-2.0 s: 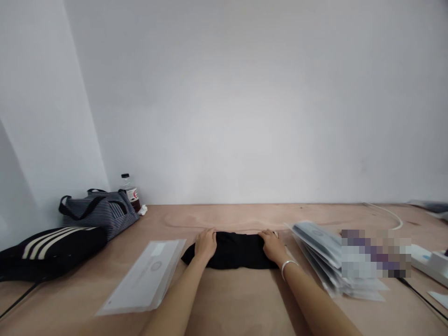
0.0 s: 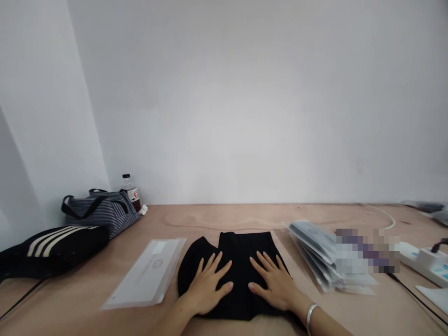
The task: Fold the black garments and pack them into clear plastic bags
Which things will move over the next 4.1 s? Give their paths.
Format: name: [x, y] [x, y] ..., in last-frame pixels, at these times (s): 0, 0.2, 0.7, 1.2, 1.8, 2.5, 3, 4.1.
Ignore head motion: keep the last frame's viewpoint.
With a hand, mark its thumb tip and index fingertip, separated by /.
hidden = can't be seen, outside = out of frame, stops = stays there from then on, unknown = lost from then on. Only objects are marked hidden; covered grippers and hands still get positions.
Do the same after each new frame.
clear plastic zip bag: [314, 238] [314, 238] [314, 238] [315, 239] [256, 238] [220, 280] [214, 281] [215, 283]

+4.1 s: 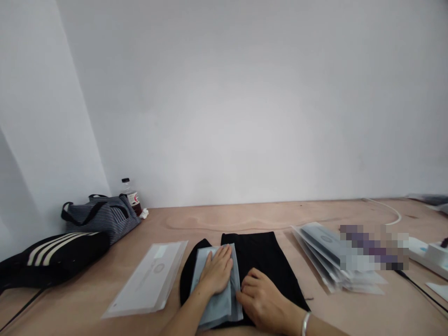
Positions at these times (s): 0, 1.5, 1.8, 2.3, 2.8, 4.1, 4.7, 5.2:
black balaclava: hidden [267, 270] [266, 272] [266, 279] [266, 278] [253, 249] [250, 250] [238, 251]
clear plastic zip bag: [218, 286] [219, 285] [218, 284] [211, 277] [145, 277] [141, 280] stops
left hand: [231, 259]/[231, 247] [224, 274]/[224, 256] [217, 269]/[217, 259] [201, 263]/[202, 255] [142, 267]/[142, 260] [231, 252]/[228, 233] [250, 268]/[248, 251] [204, 253]/[196, 248]
right hand: [241, 301]/[241, 306] [270, 241]/[275, 240] [264, 243]/[264, 236] [255, 260]/[256, 244] [255, 260]/[255, 244] [270, 257]/[264, 249] [260, 264]/[252, 252] [263, 264]/[255, 254]

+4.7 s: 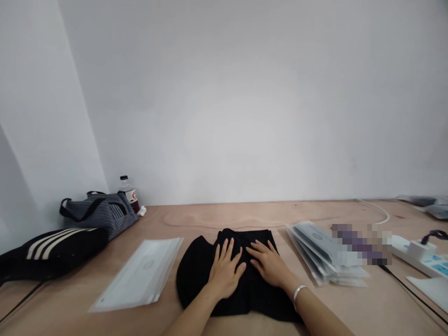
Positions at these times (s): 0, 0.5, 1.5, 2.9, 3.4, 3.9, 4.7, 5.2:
black balaclava: [245, 247] [233, 249] [236, 249] [238, 273] [243, 263] [248, 253] stops
clear plastic zip bag: [317, 240] [317, 240] [317, 240] [317, 240] [317, 240] [317, 240] [301, 234] [224, 277]
left hand: [244, 264]/[243, 248] [200, 250]/[193, 245] [218, 244]/[218, 235] [231, 279]/[233, 260] unknown
right hand: [254, 261]/[247, 249] [257, 260]/[250, 251] [262, 243]/[254, 238] [252, 279]/[250, 258] unknown

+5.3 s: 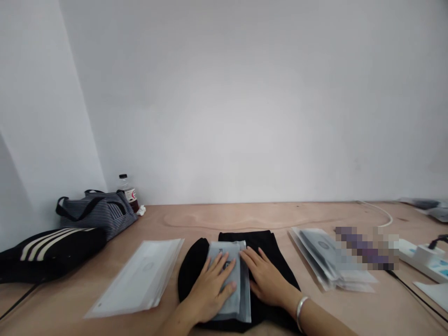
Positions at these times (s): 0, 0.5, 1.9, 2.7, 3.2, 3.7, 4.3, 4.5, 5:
black balaclava: hidden hidden hidden hidden hidden [262, 258] [262, 251] [263, 249] [264, 247]
clear plastic zip bag: [227, 280] [230, 280] [227, 281] [228, 281] [228, 280] [227, 281] [222, 283] [219, 281] [176, 259]
left hand: [236, 283]/[237, 259] [237, 284]/[235, 262] [240, 256]/[239, 245] [238, 250]/[238, 240] [237, 250]/[237, 240] [240, 259]/[238, 248] [217, 270]/[212, 265] [209, 277]/[207, 265] [169, 249]/[166, 240]
right hand: [248, 282]/[239, 257] [252, 278]/[253, 255] [250, 284]/[249, 289] [248, 272]/[238, 260] [243, 264]/[238, 264] [275, 240]/[263, 236] [257, 257]/[250, 244] [270, 257]/[255, 247] [256, 264]/[249, 249]

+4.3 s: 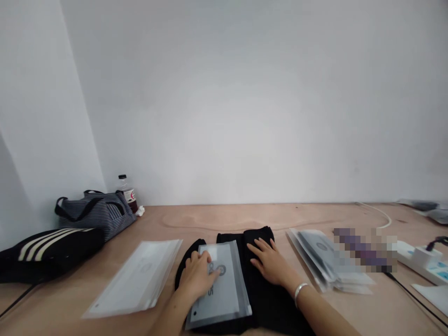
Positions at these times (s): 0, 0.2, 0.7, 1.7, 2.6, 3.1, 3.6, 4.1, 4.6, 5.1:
black balaclava: [260, 252] [261, 250] [263, 248] [262, 249] [251, 246] [251, 249] [243, 248] [235, 251] stops
clear plastic zip bag: [220, 284] [217, 282] [174, 260] [135, 277] stops
left hand: [215, 271]/[210, 266] [207, 278]/[205, 266] [167, 249]/[165, 240] [256, 257]/[261, 248] [226, 252]/[227, 231] [250, 263]/[254, 257] [225, 249]/[217, 233] [203, 260]/[195, 259] [221, 257]/[214, 243] [211, 232]/[215, 227]
right hand: [255, 258]/[249, 245] [268, 258]/[253, 248] [254, 266]/[247, 251] [275, 267]/[270, 238] [280, 267]/[264, 254] [269, 266]/[260, 252] [260, 267]/[256, 252] [262, 268]/[257, 252] [256, 267]/[255, 251] [272, 239]/[260, 230]

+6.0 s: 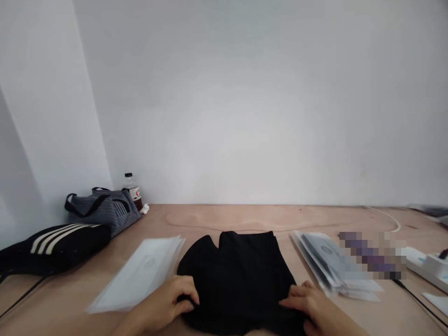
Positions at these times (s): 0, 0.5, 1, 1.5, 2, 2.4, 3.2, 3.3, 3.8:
black balaclava: [238, 280] [241, 281] [243, 273] [247, 275] stops
clear plastic zip bag with black garment: [326, 253] [326, 253] [326, 253] [326, 253] [323, 254] [260, 234] [225, 281] stops
left hand: [191, 308]/[198, 311] [234, 301]/[237, 270] [238, 288]/[238, 262] unknown
right hand: [315, 330]/[281, 310] [255, 299]/[249, 270] [256, 286]/[251, 263] [287, 253]/[281, 242] [311, 246]/[308, 244] [278, 250]/[262, 235] [254, 269]/[258, 252] [254, 269]/[258, 252] [251, 250]/[244, 246]

